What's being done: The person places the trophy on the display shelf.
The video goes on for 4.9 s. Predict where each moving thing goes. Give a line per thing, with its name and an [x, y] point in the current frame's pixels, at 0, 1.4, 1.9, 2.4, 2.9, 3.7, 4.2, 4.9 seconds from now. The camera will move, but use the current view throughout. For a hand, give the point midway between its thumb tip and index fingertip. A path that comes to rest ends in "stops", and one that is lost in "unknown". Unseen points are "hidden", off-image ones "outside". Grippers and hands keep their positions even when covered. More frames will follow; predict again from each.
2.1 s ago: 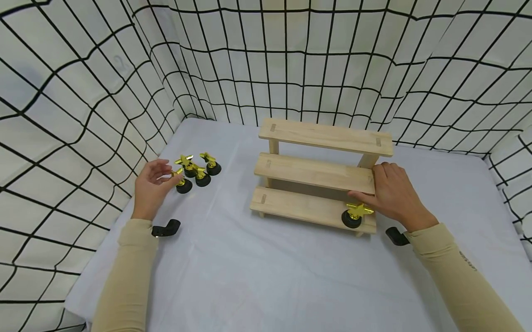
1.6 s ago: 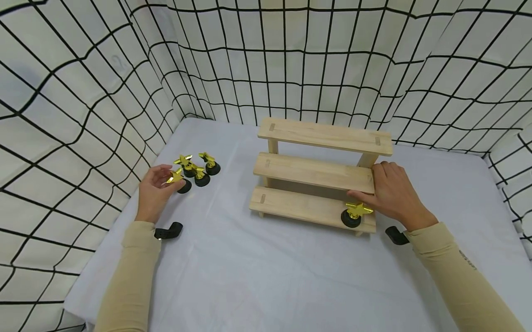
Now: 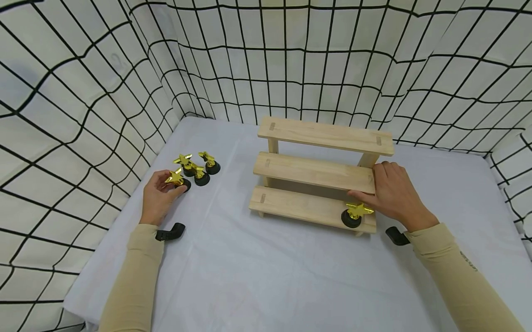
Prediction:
gold star trophy with black base: [179, 181] [171, 178] [168, 174] [173, 170] [180, 168] [202, 168] [221, 173] [238, 179]
left hand: [172, 180] [164, 176] [161, 173] [164, 169] [170, 168] [192, 169] [210, 173] [228, 179]

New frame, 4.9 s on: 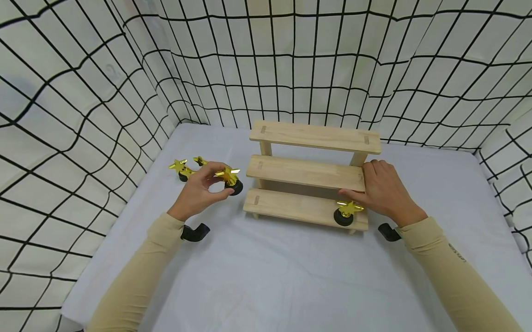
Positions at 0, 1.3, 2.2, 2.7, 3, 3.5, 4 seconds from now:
gold star trophy with black base: [231, 181] [258, 194] [267, 198] stops
left hand: [222, 181] [248, 195] [257, 197] [258, 197] [258, 197] [240, 190] [217, 171]

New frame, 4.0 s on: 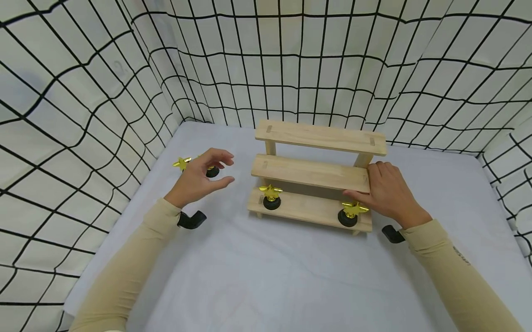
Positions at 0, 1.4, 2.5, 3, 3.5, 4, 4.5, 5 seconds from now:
left hand: [223, 169] [180, 148] [178, 156] [178, 160] [179, 163] [182, 166] stops

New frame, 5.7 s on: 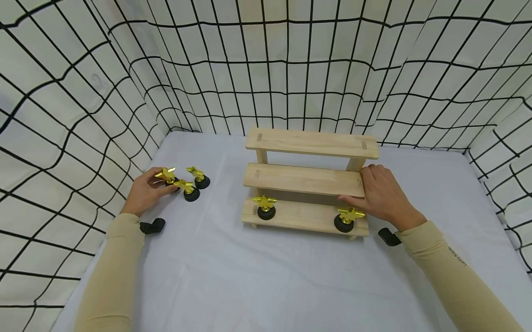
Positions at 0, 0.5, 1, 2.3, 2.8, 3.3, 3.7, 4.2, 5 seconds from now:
gold star trophy with black base: [169, 178] [167, 176] [164, 175] [159, 159] [168, 154] [182, 153] [197, 152] [215, 153] [245, 157]
left hand: [166, 180] [162, 176] [156, 174] [153, 160] [162, 156] [176, 155] [190, 154] [207, 155] [238, 159]

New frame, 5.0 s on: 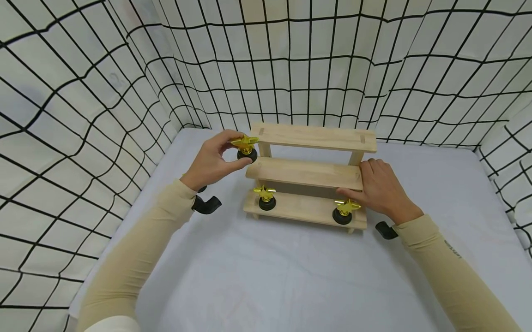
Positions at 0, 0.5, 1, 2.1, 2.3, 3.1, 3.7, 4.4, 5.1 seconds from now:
gold star trophy with black base: [246, 149] [261, 151] [277, 154] [317, 159] [326, 155] [346, 164] [351, 169] stops
left hand: [239, 152] [253, 153] [269, 156] [310, 158] [319, 155] [338, 162] [344, 168] stops

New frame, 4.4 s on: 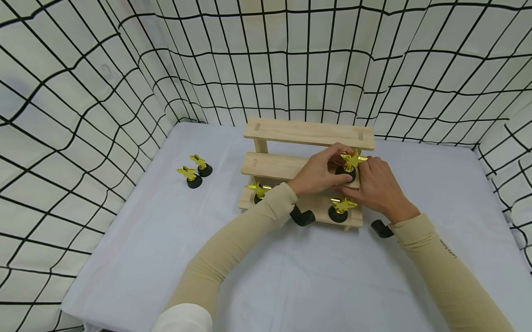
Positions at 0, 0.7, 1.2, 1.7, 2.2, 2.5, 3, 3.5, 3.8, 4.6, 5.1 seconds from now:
left hand: [342, 166] [341, 167] [335, 166] [318, 157] [310, 146] [299, 135] [276, 128] [251, 127] [237, 129] [200, 139] [191, 149]

